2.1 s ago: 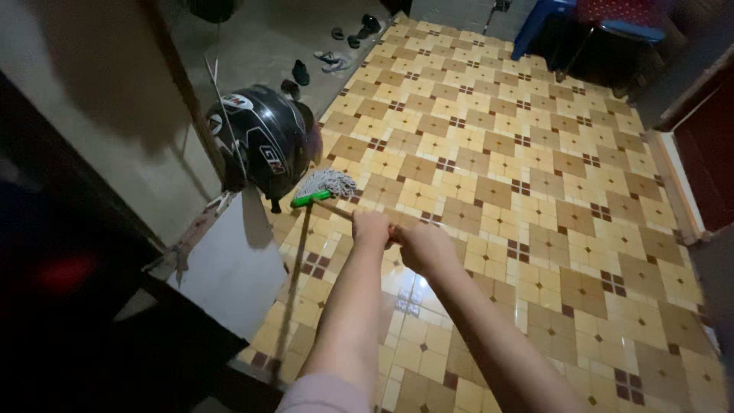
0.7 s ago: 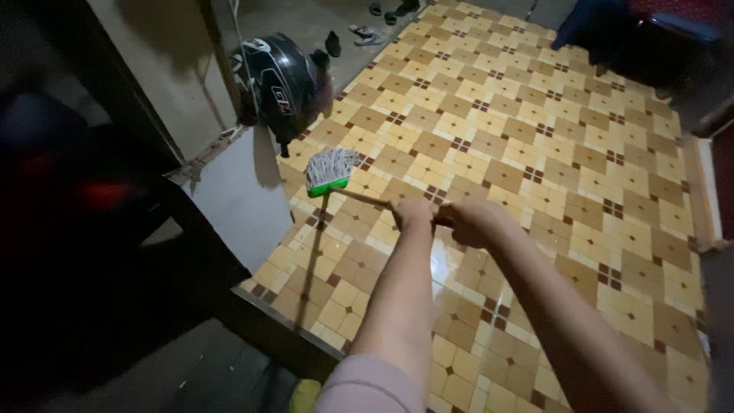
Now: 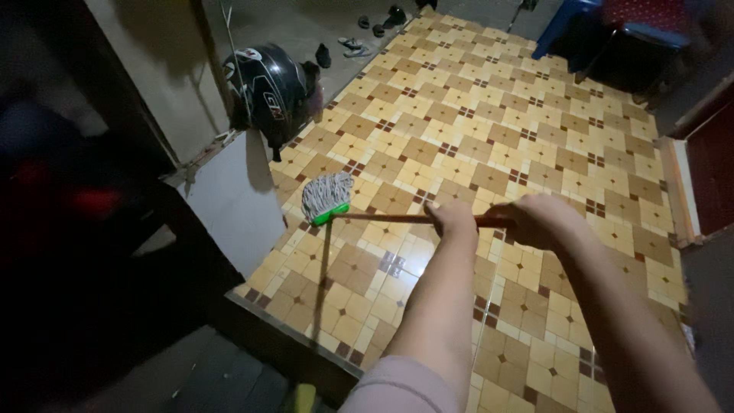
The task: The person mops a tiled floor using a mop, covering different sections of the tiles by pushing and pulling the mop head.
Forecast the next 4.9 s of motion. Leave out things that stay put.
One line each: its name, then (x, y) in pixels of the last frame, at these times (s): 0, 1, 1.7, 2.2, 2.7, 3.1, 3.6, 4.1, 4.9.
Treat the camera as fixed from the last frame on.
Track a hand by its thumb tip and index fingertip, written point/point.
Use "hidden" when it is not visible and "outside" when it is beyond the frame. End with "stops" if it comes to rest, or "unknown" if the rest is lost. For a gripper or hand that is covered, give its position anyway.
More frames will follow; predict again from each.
string mop with green clamp and wooden handle: (331, 213) (276, 159) (299, 181) (324, 231) (321, 227) (307, 194) (292, 154) (297, 180) (350, 249)
left hand: (459, 217)/(457, 219) (368, 220)/(366, 207) (385, 215)/(384, 220) (436, 222)/(432, 205) (419, 192)/(424, 185) (382, 206)/(379, 207) (338, 189)/(337, 199) (376, 225)/(375, 224) (527, 281)/(501, 267)
right hand: (508, 231)/(477, 221) (387, 207)/(369, 201) (414, 229)/(396, 227) (472, 212)/(454, 204) (451, 186)/(445, 169) (402, 200)/(398, 198) (333, 203)/(337, 201) (398, 233)/(386, 223) (571, 278)/(538, 263)

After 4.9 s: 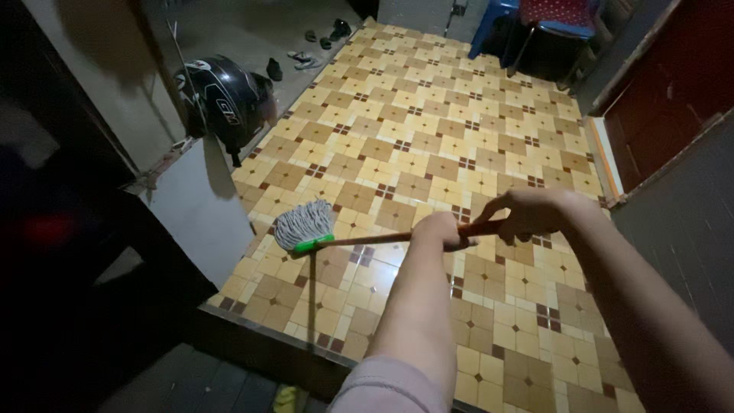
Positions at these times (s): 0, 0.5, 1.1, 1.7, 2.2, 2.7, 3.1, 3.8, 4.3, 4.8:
string mop with green clamp and wooden handle: (313, 243) (317, 237) (277, 190) (276, 180) (314, 203) (345, 239) (335, 233) (290, 207) (302, 216) (346, 240)
left hand: (477, 248)/(455, 241) (459, 240)/(449, 233) (373, 259)/(367, 250) (374, 246)/(372, 242) (441, 258)/(437, 250) (499, 262)/(488, 253) (474, 253)/(465, 247) (384, 262)/(378, 256) (393, 261)/(386, 256) (486, 267)/(480, 264)
right hand: (508, 236)/(482, 230) (498, 240)/(476, 218) (392, 259)/(383, 251) (396, 259)/(390, 241) (480, 264)/(466, 245) (547, 265)/(527, 249) (512, 255)/(498, 238) (403, 260)/(394, 249) (409, 258)/(399, 252) (532, 281)/(504, 261)

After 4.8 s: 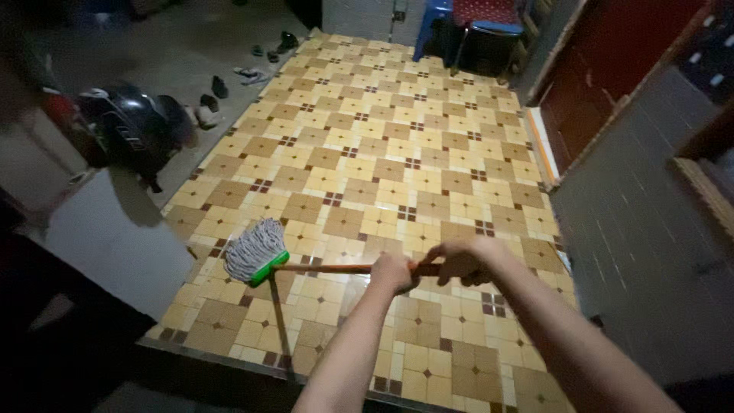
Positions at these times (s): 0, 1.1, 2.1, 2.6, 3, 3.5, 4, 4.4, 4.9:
string mop with green clamp and wooden handle: (270, 267) (271, 240) (304, 259) (345, 294) (344, 289) (315, 266) (281, 229) (287, 230) (333, 257)
left hand: (417, 274)/(413, 271) (394, 289)/(388, 285) (455, 303)/(455, 299) (542, 356)/(533, 352) (525, 354)/(517, 349) (463, 311)/(457, 310) (399, 267)/(394, 266) (403, 270)/(396, 268) (498, 293)/(486, 290)
right hand: (445, 284)/(423, 267) (416, 293)/(405, 283) (489, 312)/(474, 293) (590, 378)/(575, 349) (567, 373)/(546, 349) (495, 319)/(479, 303) (410, 265)/(406, 258) (419, 271)/(408, 259) (529, 311)/(507, 289)

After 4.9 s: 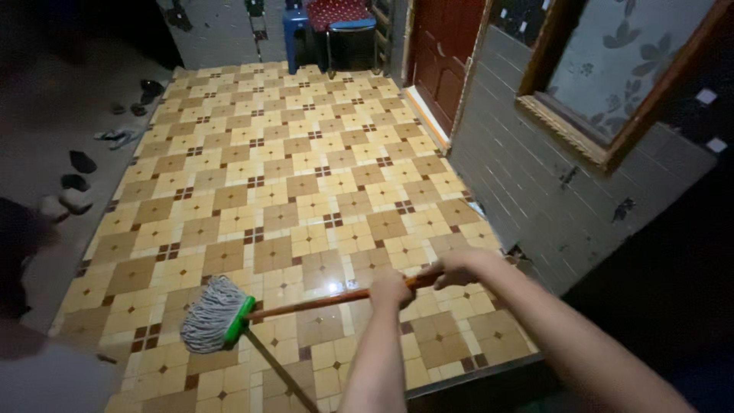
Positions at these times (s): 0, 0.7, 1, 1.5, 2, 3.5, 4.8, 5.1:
string mop with green clamp and wooden handle: (242, 318) (301, 330) (282, 325) (235, 313) (230, 312) (333, 346) (227, 299) (236, 308)
left hand: (412, 283)/(402, 284) (493, 295)/(481, 294) (472, 308)/(464, 310) (384, 319)/(381, 315) (356, 290)/(342, 291) (494, 252)/(478, 258) (352, 319)/(345, 314) (362, 323)/(358, 315)
right hand: (438, 291)/(416, 278) (532, 291)/(506, 280) (506, 311)/(491, 308) (413, 323)/(389, 313) (361, 285)/(351, 284) (522, 241)/(503, 231) (365, 329)/(354, 309) (384, 330)/(372, 315)

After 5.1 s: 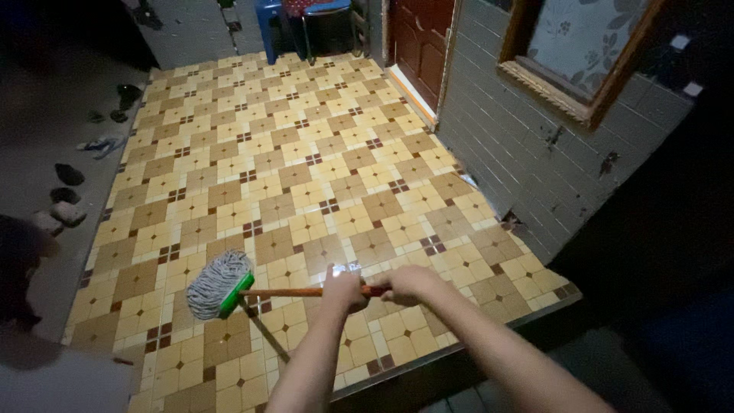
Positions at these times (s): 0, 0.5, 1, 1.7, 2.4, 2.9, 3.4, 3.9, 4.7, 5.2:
string mop with green clamp and wooden handle: (237, 294) (292, 317) (339, 330) (221, 389) outside outside outside (245, 396) (245, 400) (208, 406)
left hand: (364, 298)/(359, 291) (469, 284)/(463, 285) (524, 251)/(506, 255) (401, 292)/(389, 291) (321, 327)/(313, 331) (351, 309)/(345, 315) (388, 259)/(379, 270) (404, 238)/(393, 243) (405, 250)/(394, 256) (374, 256)/(365, 264)
right hand: (385, 301)/(373, 289) (504, 285)/(487, 278) (571, 236)/(541, 232) (431, 280)/(414, 273) (333, 328)/(319, 328) (374, 310)/(368, 311) (405, 236)/(400, 246) (427, 202)/(414, 208) (425, 227)/(420, 223) (386, 251)/(379, 239)

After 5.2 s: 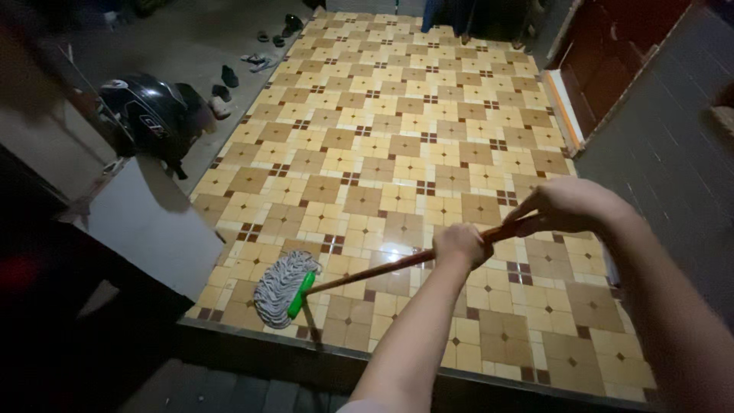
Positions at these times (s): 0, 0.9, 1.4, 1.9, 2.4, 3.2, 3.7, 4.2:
string mop with green clamp and wooden handle: (303, 294) (234, 292) (251, 300) (301, 317) (300, 317) (274, 304) (231, 302) (236, 307)
left hand: (489, 242)/(474, 246) (383, 251)/(378, 254) (431, 257)/(421, 258) (500, 249)/(481, 250) (476, 237)/(460, 241) (447, 248)/(432, 249) (391, 266)/(380, 268) (415, 290)/(405, 288)
right hand: (515, 237)/(509, 225) (386, 247)/(390, 238) (458, 252)/(445, 250) (527, 215)/(534, 230) (503, 224)/(487, 213) (470, 237)/(461, 226) (405, 258)/(401, 251) (442, 293)/(427, 280)

